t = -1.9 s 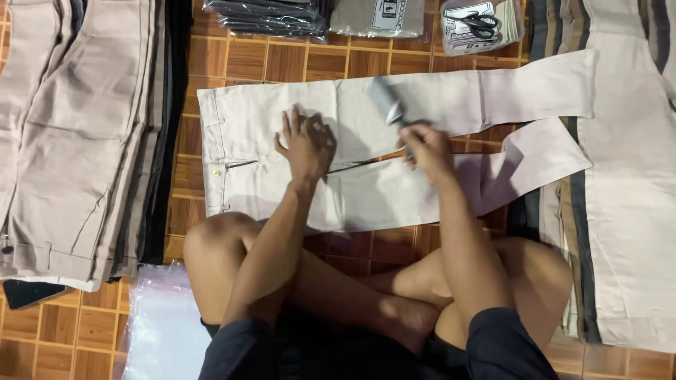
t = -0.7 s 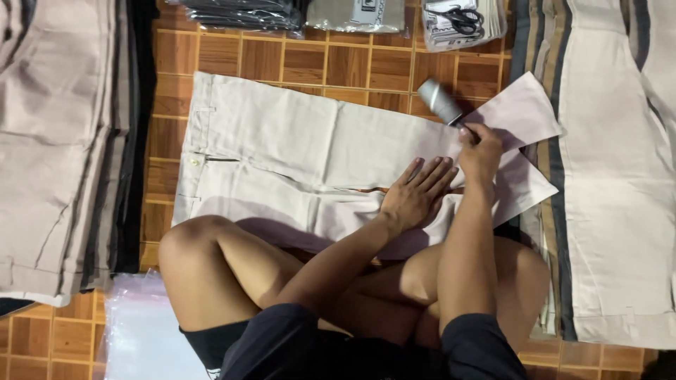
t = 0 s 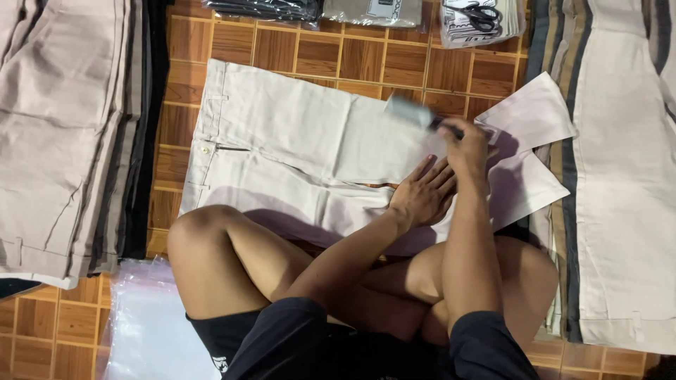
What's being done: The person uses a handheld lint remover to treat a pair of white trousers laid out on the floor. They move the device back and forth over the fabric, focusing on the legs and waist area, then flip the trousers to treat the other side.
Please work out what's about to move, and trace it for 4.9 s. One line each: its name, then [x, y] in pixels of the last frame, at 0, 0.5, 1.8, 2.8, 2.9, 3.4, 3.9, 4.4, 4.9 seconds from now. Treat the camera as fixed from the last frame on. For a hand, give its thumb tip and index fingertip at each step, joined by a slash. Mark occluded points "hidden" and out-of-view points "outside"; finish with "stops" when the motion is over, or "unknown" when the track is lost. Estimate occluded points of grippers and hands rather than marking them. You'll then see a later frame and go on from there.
white trousers: [359, 169] [358, 177] [363, 165] [370, 158] [372, 159] [370, 152] [368, 152] [363, 158] [355, 159]
gray lint roller: [423, 118] [376, 124] [437, 104] [371, 163] [372, 162] [372, 163] [358, 155] [356, 150] [358, 137]
left hand: [452, 198]/[461, 173] [458, 204]/[462, 200] [329, 130]/[330, 105] [335, 169]/[284, 121] stops
right hand: [441, 127]/[443, 121] [395, 138]/[392, 140] [444, 129]/[441, 133] [391, 171]/[390, 164] [391, 171]/[388, 168] [388, 170]/[391, 163] [376, 164]/[377, 161] [373, 160]/[375, 163] [374, 151]/[375, 154]

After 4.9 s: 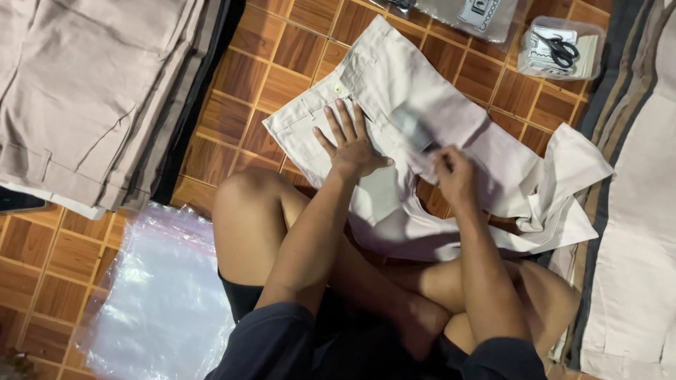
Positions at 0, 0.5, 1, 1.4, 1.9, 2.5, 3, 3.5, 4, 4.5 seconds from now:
white trousers: [417, 158] [418, 157] [413, 158] [415, 159] [423, 178] [421, 178] [420, 178] [420, 177] [424, 179] [422, 186]
gray lint roller: [421, 137] [426, 113] [395, 104] [439, 75] [461, 124] [447, 91] [422, 95] [431, 88] [438, 79] [415, 169]
left hand: [394, 164]/[356, 105] [394, 164]/[355, 104] [393, 164]/[354, 104] [389, 162]/[353, 103] [386, 164]/[381, 134] [390, 176]/[385, 139] [391, 173]/[385, 139] [390, 169]/[385, 138] [391, 176]/[388, 138] [371, 115]/[373, 106]
right hand: [434, 156]/[434, 159] [439, 132]/[440, 128] [412, 128]/[410, 122] [446, 96]/[448, 90] [464, 147]/[471, 143] [455, 112]/[454, 110] [433, 117]/[431, 117] [441, 106]/[440, 105] [450, 96]/[451, 94] [438, 167]/[436, 158]

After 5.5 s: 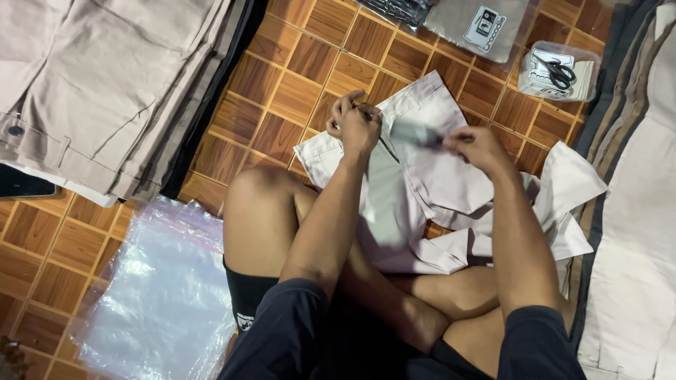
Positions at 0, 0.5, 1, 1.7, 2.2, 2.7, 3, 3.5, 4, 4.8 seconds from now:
white trousers: [425, 192] [427, 193] [426, 192] [427, 193] [430, 192] [437, 184] stops
gray lint roller: [426, 136] [438, 114] [448, 102] [432, 176] [613, 100] [618, 99] [614, 108] stops
left hand: [379, 116]/[379, 113] [379, 116]/[380, 113] [381, 114]/[380, 111] [379, 115]/[378, 113] [379, 117]/[385, 109] [391, 109]/[391, 94] [393, 114]/[391, 108] [391, 118]/[383, 109] stops
right hand: [444, 143]/[447, 137] [450, 136]/[448, 141] [457, 121]/[456, 126] [456, 178]/[457, 178] [645, 129]/[665, 124] [652, 83]/[670, 83] [664, 111]/[670, 116] [440, 154]/[443, 152] [483, 144]/[484, 141] [532, 143]/[519, 148]

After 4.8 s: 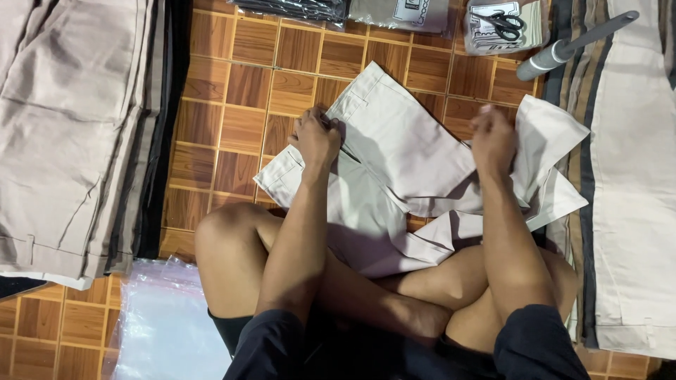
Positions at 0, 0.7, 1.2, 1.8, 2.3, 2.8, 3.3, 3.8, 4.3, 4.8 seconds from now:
white trousers: [401, 182] [403, 192] [396, 184] [375, 98] [354, 120] [340, 117] [331, 115] [335, 130] [329, 128] [332, 124]
left hand: [336, 123]/[326, 119] [360, 147]/[351, 142] [296, 125]/[270, 150] [152, 167]/[200, 129] [333, 137]/[348, 126] [360, 171]/[343, 122] [352, 139]/[356, 123] [348, 139]/[350, 124] [331, 135]/[319, 115] [391, 172]/[370, 134]
right hand: [487, 111]/[476, 120] [421, 168]/[422, 153] [508, 181]/[511, 167] [542, 199]/[531, 177] [453, 181]/[454, 168] [438, 163]/[445, 169] [480, 176]/[485, 184] [482, 186]/[484, 179] [520, 163]/[511, 163] [497, 203]/[496, 195]

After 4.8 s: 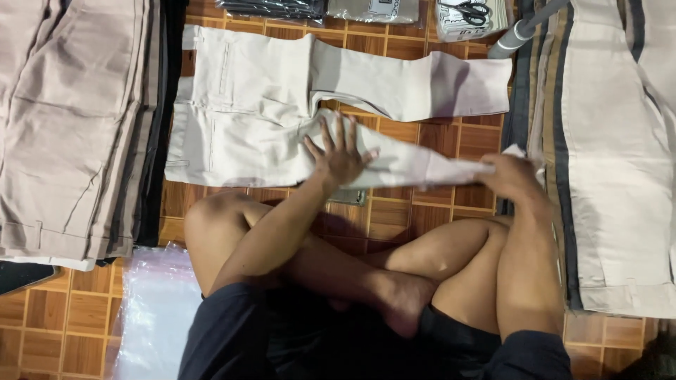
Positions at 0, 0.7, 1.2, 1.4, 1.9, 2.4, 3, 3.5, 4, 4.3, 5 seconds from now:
white trousers: [317, 111] [321, 106] [325, 101] [323, 96] [321, 106] [319, 108] [319, 108] [321, 107] [322, 110] [325, 111] [327, 111]
gray lint roller: [525, 30] [525, 30] [525, 30] [529, 17] [414, 130] [407, 157] [436, 145] [396, 151] [483, 107] [470, 112] [473, 114]
left hand: [374, 151]/[352, 117] [372, 162]/[357, 109] [370, 162]/[357, 107] [369, 160]/[355, 104] [369, 164]/[354, 109] [370, 168]/[351, 111] [368, 172]/[352, 112] [368, 175]/[353, 112] [358, 145]/[363, 139] [385, 153]/[393, 150] [405, 137]/[405, 139]
right hand: [479, 177]/[478, 170] [427, 174]/[440, 138] [571, 19]/[502, 28] outside [420, 160]/[418, 153] [411, 174]/[404, 177] [433, 162]/[428, 165] [408, 170]/[401, 174] [478, 128]/[467, 131] [468, 130]/[457, 134] [470, 131]/[458, 134]

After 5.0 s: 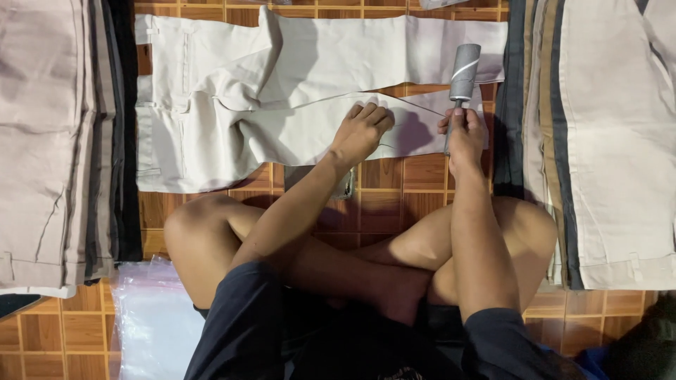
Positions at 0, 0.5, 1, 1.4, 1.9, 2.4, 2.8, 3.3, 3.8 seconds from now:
gray lint roller: [462, 88] [462, 88] [460, 87] [458, 87] [469, 96] [440, 81] [372, 146] [388, 138] [477, 104]
left hand: [388, 122]/[389, 124] [381, 116]/[381, 110] [371, 175]/[371, 175] [347, 191]/[351, 189] [331, 166]/[330, 107] [370, 150]/[363, 113] [365, 159]/[345, 106] [345, 171]/[314, 102] [342, 167]/[308, 103]
right hand: [459, 108]/[446, 113] [459, 109]/[446, 114] [457, 108]/[445, 113] [456, 107]/[445, 113] [467, 115]/[455, 117] [441, 105]/[435, 104] [383, 165]/[380, 171] [400, 158]/[399, 158] [456, 119]/[486, 122]

